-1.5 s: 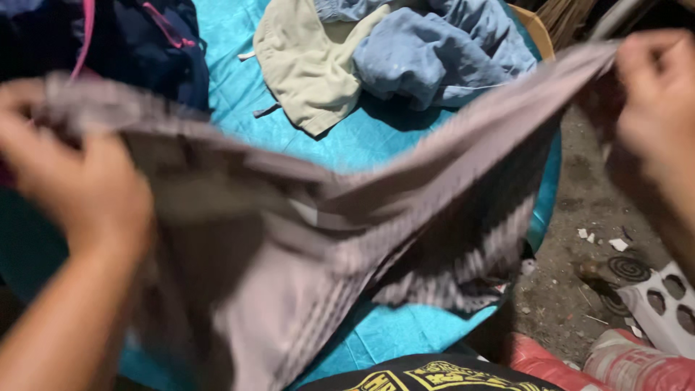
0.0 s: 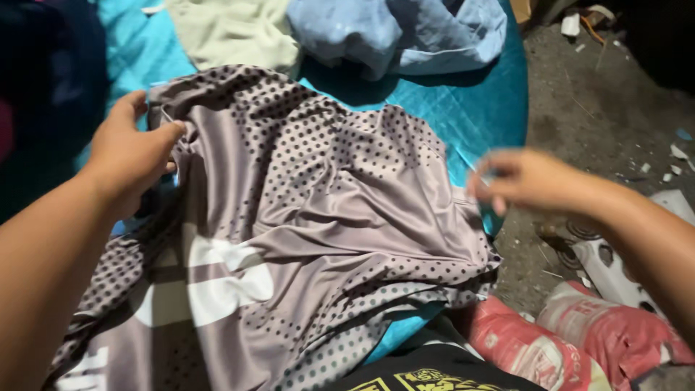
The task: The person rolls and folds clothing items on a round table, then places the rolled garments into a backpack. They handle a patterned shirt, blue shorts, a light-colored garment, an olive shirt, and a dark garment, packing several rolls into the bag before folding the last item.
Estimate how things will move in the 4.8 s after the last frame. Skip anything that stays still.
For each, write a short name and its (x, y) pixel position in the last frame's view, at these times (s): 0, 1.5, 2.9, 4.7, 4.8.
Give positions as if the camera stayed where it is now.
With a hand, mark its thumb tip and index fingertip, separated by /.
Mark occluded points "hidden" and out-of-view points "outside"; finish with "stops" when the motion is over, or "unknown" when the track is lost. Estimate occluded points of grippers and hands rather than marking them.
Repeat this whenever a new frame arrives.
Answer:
gray dotted jersey with blue trim: (304, 234) (195, 188) (256, 199) (225, 184) (219, 176)
left hand: (181, 127)/(153, 98) (207, 365)/(207, 311) outside/(48, 383) (114, 111)/(7, 79) (194, 182)/(122, 137)
right hand: (470, 190)/(467, 190) (457, 146)/(473, 152) (487, 227)/(480, 214) outside (305, 107)/(287, 72)

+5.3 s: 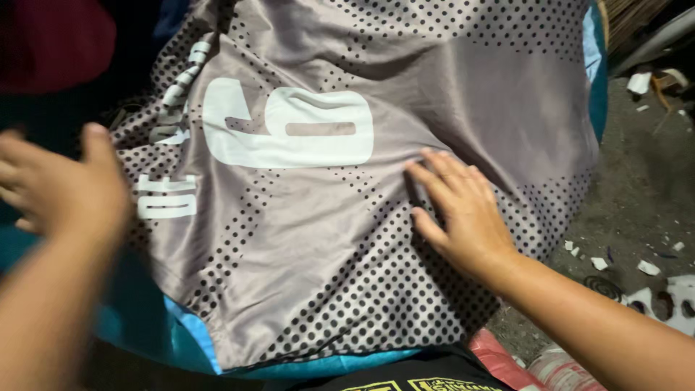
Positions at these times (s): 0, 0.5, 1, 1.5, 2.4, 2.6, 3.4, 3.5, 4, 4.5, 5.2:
gray dotted jersey with blue trim: (364, 163) (360, 168) (355, 180) (364, 157) (370, 156) (375, 159) (323, 174) (323, 174) (325, 152) (351, 148) (350, 178)
left hand: (126, 135)/(76, 139) (68, 138)/(34, 123) (291, 313)/(294, 297) (243, 293)/(244, 258) (144, 205)/(111, 172) (181, 272)/(191, 298) outside outside (233, 229)/(204, 212) (255, 273)/(267, 235) (173, 315)/(145, 252)
right hand: (415, 216)/(410, 165) (377, 280)/(365, 224) (320, 333)/(338, 276) (540, 281)/(539, 258) (594, 166)/(632, 137) (414, 254)/(407, 227) (335, 289)/(330, 274) (336, 291)/(330, 274) (532, 214)/(561, 216) (570, 218)/(578, 217) (522, 201)/(528, 183)

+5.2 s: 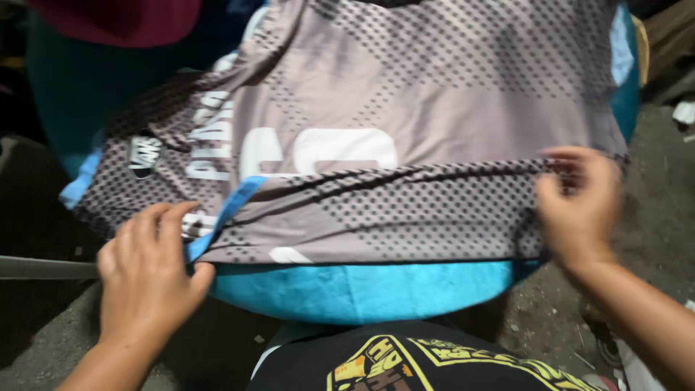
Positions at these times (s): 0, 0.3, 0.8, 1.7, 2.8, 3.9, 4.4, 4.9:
gray dotted jersey with blue trim: (375, 147) (365, 137) (366, 144) (413, 155) (431, 162) (375, 187) (362, 183) (361, 186)
left hand: (204, 265)/(185, 202) (141, 265)/(152, 233) (120, 218)/(124, 223) (335, 66)/(307, 15) (333, 30)/(321, 24) (170, 101)/(168, 120) (150, 138)/(151, 138) (130, 71)/(157, 105)
right hand: (545, 174)/(551, 158) (306, 199)/(299, 162) (305, 177)/(311, 137) (627, 44)/(634, 32) (626, 89)/(632, 76) (297, 212)/(307, 168) (296, 199)/(311, 173) (285, 230)/(287, 182)

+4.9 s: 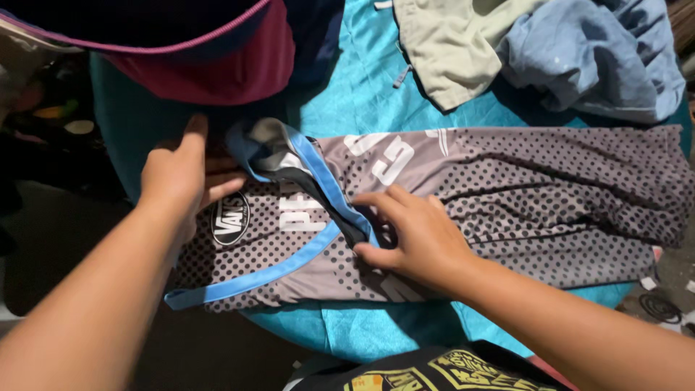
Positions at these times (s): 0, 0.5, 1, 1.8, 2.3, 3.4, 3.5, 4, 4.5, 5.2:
gray dotted jersey with blue trim: (429, 206) (410, 204) (416, 197) (454, 195) (457, 203) (291, 217) (293, 213) (394, 206) (415, 195) (407, 213)
left hand: (202, 115)/(218, 144) (141, 130)/(135, 132) (169, 145)/(139, 137) (423, 177)/(424, 164) (391, 192)/(393, 181) (206, 246)/(167, 260) (214, 253)/(170, 255) (288, 168)/(285, 106) (518, 306)/(482, 256) (387, 314)/(397, 296)
right hand: (363, 256)/(359, 209) (374, 275)/(350, 222) (418, 253)/(403, 214) (624, 191)/(673, 175) (662, 161)/(659, 141) (376, 139)/(375, 97) (401, 148)/(406, 97) (517, 219)/(526, 191) (529, 256)/(516, 240) (510, 252)/(498, 224)

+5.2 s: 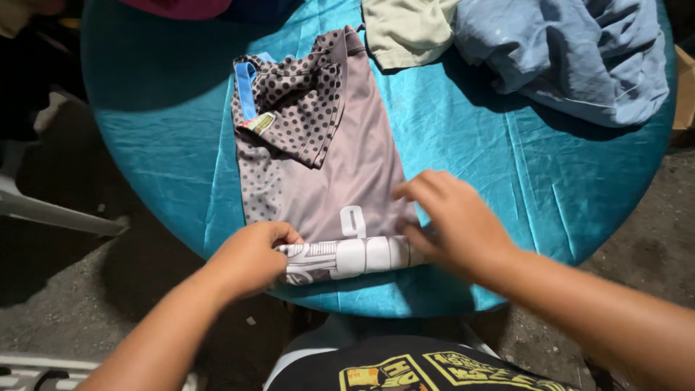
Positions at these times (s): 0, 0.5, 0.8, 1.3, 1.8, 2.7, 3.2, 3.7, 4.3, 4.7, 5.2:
gray dotted jersey with blue trim: (320, 168) (313, 172) (311, 160) (297, 163) (298, 155) (287, 189) (279, 198) (265, 178) (237, 126) outside outside
left hand: (284, 261)/(304, 250) (231, 245)/(237, 236) (307, 270)/(306, 226) (298, 217)/(278, 214) (301, 213)/(291, 205) (285, 222)/(274, 213) (260, 245)/(268, 192) (244, 188)/(171, 152) (253, 66)/(287, 99) outside outside
right hand: (401, 225)/(395, 195) (344, 257)/(328, 239) (331, 228)/(317, 214) (320, 227)/(314, 196) (322, 227)/(319, 183) (304, 236)/(313, 192) (303, 198)/(316, 197) (276, 200)/(288, 159) (273, 135)/(290, 114) outside outside

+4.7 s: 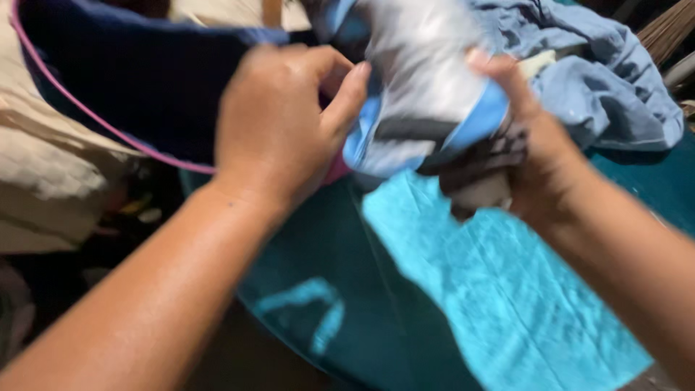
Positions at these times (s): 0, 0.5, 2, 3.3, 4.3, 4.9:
gray dotted jersey with blue trim: (429, 92) outside (308, 10) hidden hidden hidden
blue drawstring shorts: (597, 81) (597, 81) (597, 81) (528, 150) (479, 215) (464, 235)
pale green shorts: (538, 65) (538, 65) (538, 65) (538, 65) (549, 170) (554, 144)
left hand: (365, 85)/(343, 91) (319, 72)/(304, 73) (454, 203)/(473, 176) (479, 254)/(458, 243) (446, 182)/(436, 176) (386, 237)/(369, 220)
right hand: (481, 58)/(423, 121) outside (574, 139)/(564, 151) (551, 92)/(524, 110) (477, 169)/(475, 157) (533, 68)/(517, 75)

